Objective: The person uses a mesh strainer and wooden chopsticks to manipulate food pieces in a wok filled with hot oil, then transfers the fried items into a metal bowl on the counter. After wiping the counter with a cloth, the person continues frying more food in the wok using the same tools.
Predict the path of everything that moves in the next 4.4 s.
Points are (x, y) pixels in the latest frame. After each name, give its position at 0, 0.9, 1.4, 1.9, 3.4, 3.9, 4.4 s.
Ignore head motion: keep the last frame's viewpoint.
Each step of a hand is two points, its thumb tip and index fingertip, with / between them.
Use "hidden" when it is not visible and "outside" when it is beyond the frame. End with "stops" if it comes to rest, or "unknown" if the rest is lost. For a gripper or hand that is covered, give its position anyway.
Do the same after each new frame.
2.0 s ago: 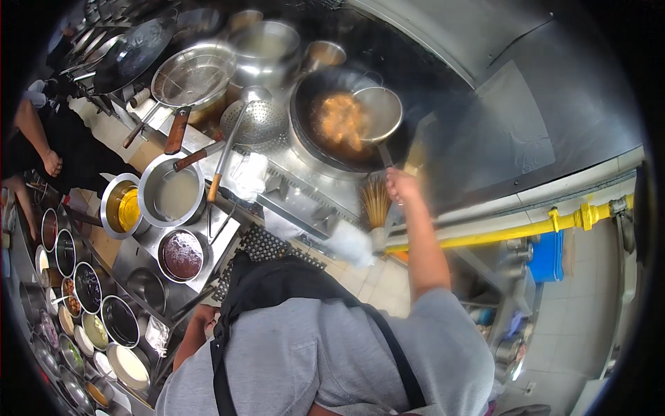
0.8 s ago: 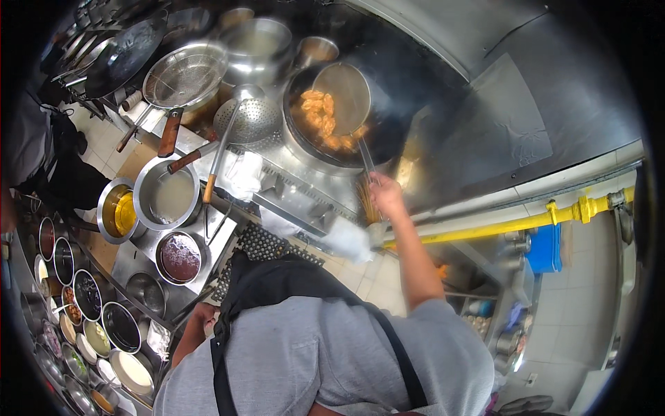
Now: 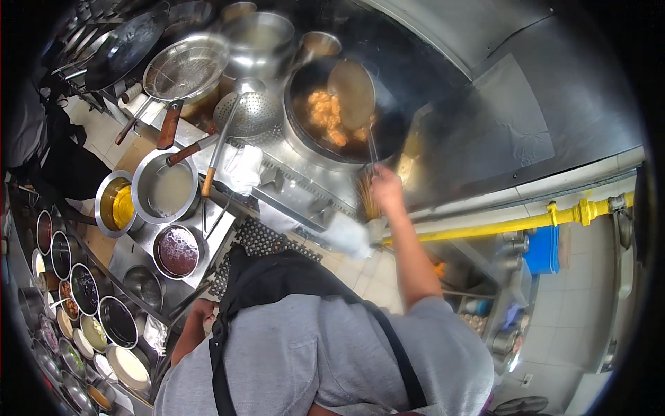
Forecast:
fine mesh strainer with metal handle: (351, 95) (383, 117) (357, 112) (357, 113) (371, 99) (387, 89) (198, 33)
left hand: (218, 305)/(217, 309) (219, 299)/(218, 303) (220, 301)/(216, 307) (215, 301)/(214, 307) (215, 306)/(212, 312) (216, 289)/(212, 297) (161, 112)/(177, 121)
right hand: (375, 179)/(375, 168) (390, 184)/(390, 176) (373, 181)/(371, 175) (375, 185)/(372, 178) (395, 179)/(395, 169) (393, 164)/(392, 156) (206, 96)/(207, 104)

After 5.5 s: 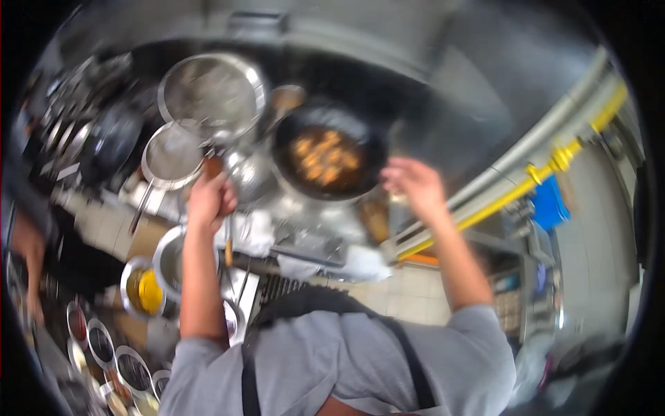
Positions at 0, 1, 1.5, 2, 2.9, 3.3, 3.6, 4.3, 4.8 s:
large mesh strainer with wooden handle: (212, 98) (170, 175) (170, 175) (170, 175) (168, 164) (172, 144) (280, 109) (314, 149) (317, 151)
long wooden chopsticks: hidden hidden outside outside (338, 162) (397, 153) (379, 171) (385, 182) (371, 169)
left hand: (222, 176)/(223, 176) outside outside outside (163, 238)/(159, 242) (176, 198)/(179, 200) (255, 156)/(252, 159) (281, 179)/(280, 182) (279, 182)/(277, 183)
right hand: (389, 176)/(386, 167) (319, 310)/(313, 305) (272, 378)/(262, 373) (314, 367)/(304, 368) (372, 227)/(366, 229) (403, 211)/(398, 208) (402, 215)/(403, 208) (416, 206)/(414, 203) (393, 183)/(392, 182)

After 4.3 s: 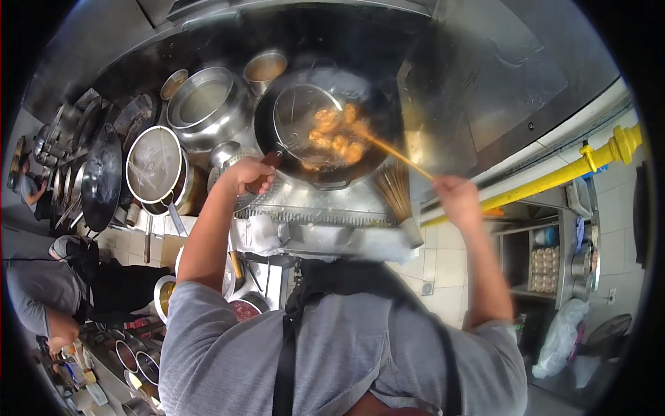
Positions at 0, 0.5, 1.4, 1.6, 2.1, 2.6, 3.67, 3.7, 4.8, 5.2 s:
large mesh strainer with wooden handle: (309, 121) (311, 124) (317, 126) (318, 126) (317, 127) (328, 125) stops
long wooden chopsticks: (398, 156) (377, 141) (376, 131) (368, 125) (382, 132) (390, 133) (394, 152) (394, 152) (394, 134) (397, 149)
golden fried food pieces: (337, 135) (334, 134) (338, 138) (340, 139) (343, 142) (350, 144) (351, 146) stops
left hand: (273, 170)/(273, 173) (271, 176)/(269, 177) (274, 182)/(272, 181) (272, 186)/(270, 185) (270, 188)/(268, 186) (272, 193)/(270, 189) (280, 190)/(279, 184) (281, 190)/(279, 185) (284, 194)/(283, 190) (281, 197)/(279, 194)
right hand: (439, 185)/(437, 179) (408, 157)/(406, 154) (413, 145)/(410, 146) (401, 134)/(399, 133) (416, 135)/(414, 133) (415, 153)/(414, 155) (439, 172)/(437, 173) (438, 171)/(436, 173) (423, 150)/(421, 152) (431, 171)/(428, 173)

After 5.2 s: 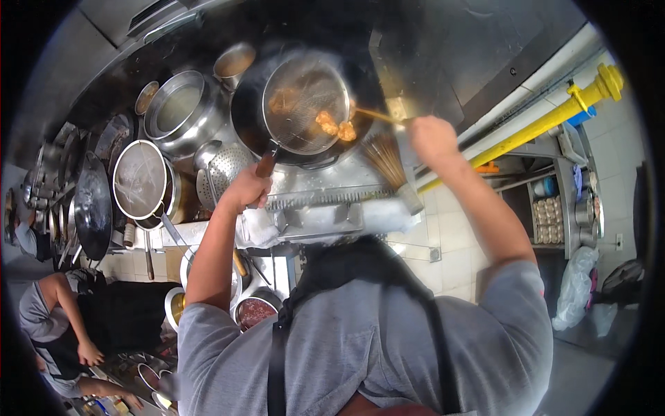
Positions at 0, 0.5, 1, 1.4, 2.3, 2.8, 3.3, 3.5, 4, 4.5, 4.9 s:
large mesh strainer with wooden handle: (306, 106) (295, 115) (301, 109) (299, 109) (301, 108) (300, 109) (306, 107) (308, 106) (319, 108) (317, 107) (319, 102)
long wooden chopsticks: (380, 116) (383, 124) (387, 105) (380, 101) (366, 114) (371, 120) (374, 123) (368, 125) (370, 126) (377, 125) (379, 121)
golden fried food pieces: (336, 126) (315, 129) (313, 121) (314, 119) (317, 117) (325, 117) (337, 114) (336, 119) (339, 120) (352, 115) (300, 97)
left hand: (271, 184)/(269, 182) (271, 184)/(269, 181) (274, 178)/(271, 175) (273, 180)/(271, 174) (274, 182)/(270, 178) (276, 185)/(271, 183) (276, 190)/(273, 186) (277, 194)/(277, 189) (287, 196)/(284, 193) stops
right hand: (419, 132)/(417, 135) (437, 131)/(437, 134) (433, 108)/(433, 106) (430, 100)/(426, 102) (409, 109)/(407, 110) (416, 119)/(414, 120) (415, 132)/(414, 132) (406, 135)/(406, 137) (406, 139)/(405, 139) (411, 139)/(410, 139) (415, 144)/(414, 147)

